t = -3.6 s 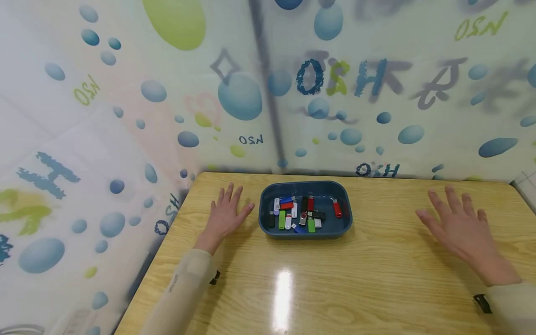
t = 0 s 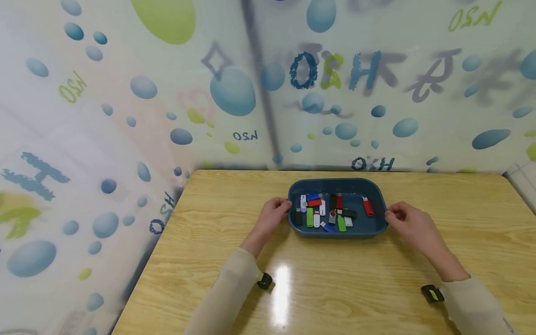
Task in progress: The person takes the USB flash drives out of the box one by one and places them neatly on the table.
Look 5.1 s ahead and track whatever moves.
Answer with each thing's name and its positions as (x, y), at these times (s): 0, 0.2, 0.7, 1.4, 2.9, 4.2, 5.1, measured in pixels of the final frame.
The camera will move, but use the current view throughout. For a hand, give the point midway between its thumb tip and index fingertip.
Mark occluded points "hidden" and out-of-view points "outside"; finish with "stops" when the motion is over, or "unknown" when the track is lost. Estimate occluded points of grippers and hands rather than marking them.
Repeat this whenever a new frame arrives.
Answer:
blue USB flash drive: (327, 227) (327, 227) (327, 227) hidden (351, 210) (400, 216) (400, 220)
right hand: (383, 211) (379, 201) (325, 218) (318, 226) (345, 213) (394, 218) (396, 227)

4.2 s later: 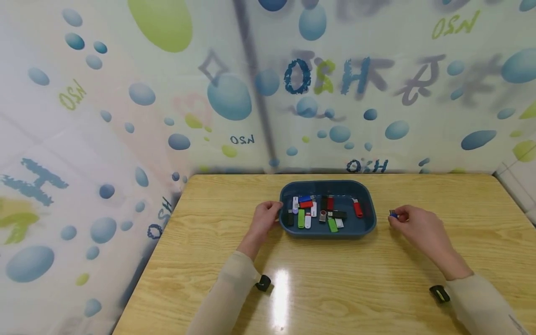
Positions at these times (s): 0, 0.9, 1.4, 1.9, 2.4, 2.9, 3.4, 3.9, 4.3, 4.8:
black USB flash drive: (338, 214) (338, 214) (338, 214) (338, 214) hidden hidden hidden hidden (340, 208) (358, 202)
right hand: (388, 218) (390, 226) (391, 212) (353, 203) (327, 210) (325, 214) (326, 215) (326, 214) (330, 210) (346, 204)

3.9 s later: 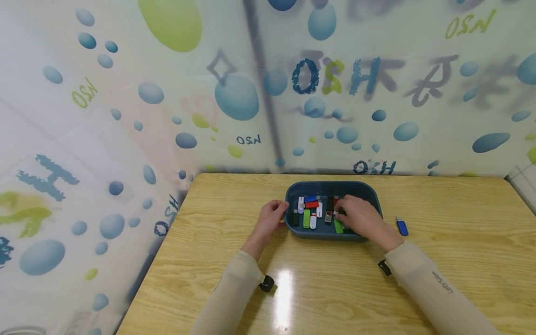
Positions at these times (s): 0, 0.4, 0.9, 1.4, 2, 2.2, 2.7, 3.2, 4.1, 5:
black USB flash drive: hidden (346, 209) (365, 203) (388, 205) (410, 210) (415, 212) (420, 215) (419, 220) (416, 229) (416, 230)
right hand: (332, 215) (336, 211) (352, 206) (375, 205) (399, 208) (405, 211) (411, 214) (413, 218) (410, 229) (410, 230)

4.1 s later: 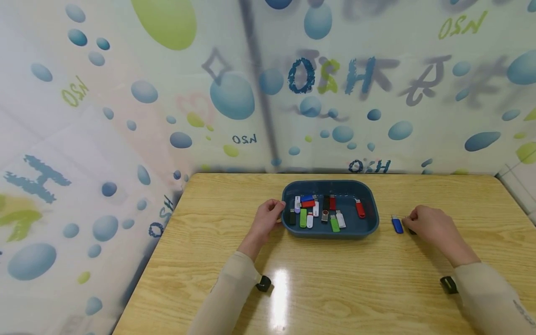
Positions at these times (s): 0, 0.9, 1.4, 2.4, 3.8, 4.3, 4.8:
right hand: (405, 227) (405, 228) (408, 226) (405, 213) (336, 212) (339, 220) (338, 220)

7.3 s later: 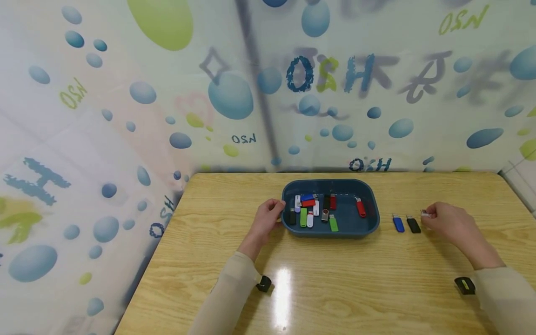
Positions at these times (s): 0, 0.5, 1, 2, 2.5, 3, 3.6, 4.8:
green USB flash drive: (333, 222) (333, 222) (333, 222) (333, 222) (333, 222) (333, 222) (333, 227) (337, 211)

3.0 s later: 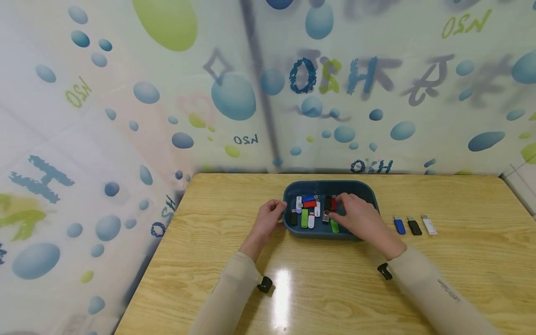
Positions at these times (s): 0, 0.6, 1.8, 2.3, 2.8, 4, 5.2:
green USB flash drive: (334, 226) (334, 228) (339, 212) (359, 203) (392, 202) (438, 208) (445, 224)
right hand: (330, 210) (327, 219) (333, 214) (352, 205) (383, 203) (430, 210) (442, 220)

